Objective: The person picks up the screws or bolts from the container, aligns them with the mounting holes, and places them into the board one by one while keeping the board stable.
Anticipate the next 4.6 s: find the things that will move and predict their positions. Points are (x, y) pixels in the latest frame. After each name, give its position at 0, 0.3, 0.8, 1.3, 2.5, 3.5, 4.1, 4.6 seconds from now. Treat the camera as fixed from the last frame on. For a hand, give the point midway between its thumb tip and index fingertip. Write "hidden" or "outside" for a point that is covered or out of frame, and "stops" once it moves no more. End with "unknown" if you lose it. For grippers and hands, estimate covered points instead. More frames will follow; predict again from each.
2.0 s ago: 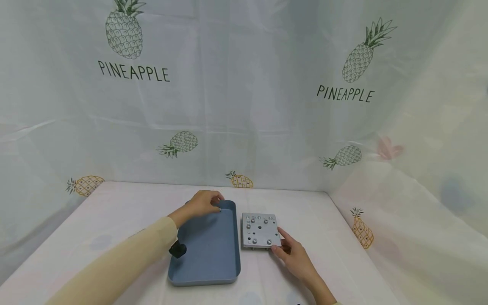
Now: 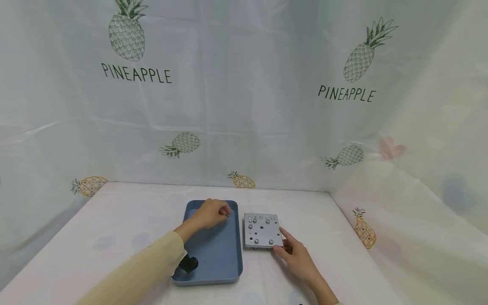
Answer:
small silver bolt: (228, 215) (233, 218) (240, 222) (247, 225) (250, 231) (251, 235) stops
left hand: (228, 219) (235, 221) (242, 225) (249, 228) (253, 237) (254, 239) (254, 238) (235, 205)

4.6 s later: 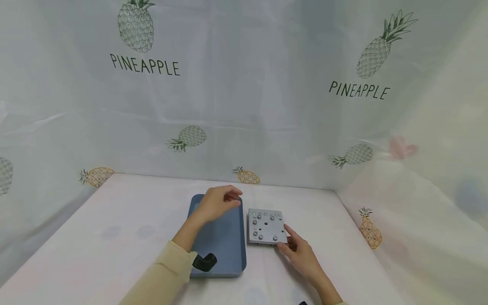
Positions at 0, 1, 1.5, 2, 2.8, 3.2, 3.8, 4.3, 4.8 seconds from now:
small silver bolt: (220, 204) (220, 204) (219, 207) (216, 210) (217, 205) (221, 202) (235, 203) (251, 208) (261, 212)
left hand: (241, 201) (218, 207) (215, 210) (212, 211) (216, 206) (220, 205) (236, 204) (252, 208) (263, 213)

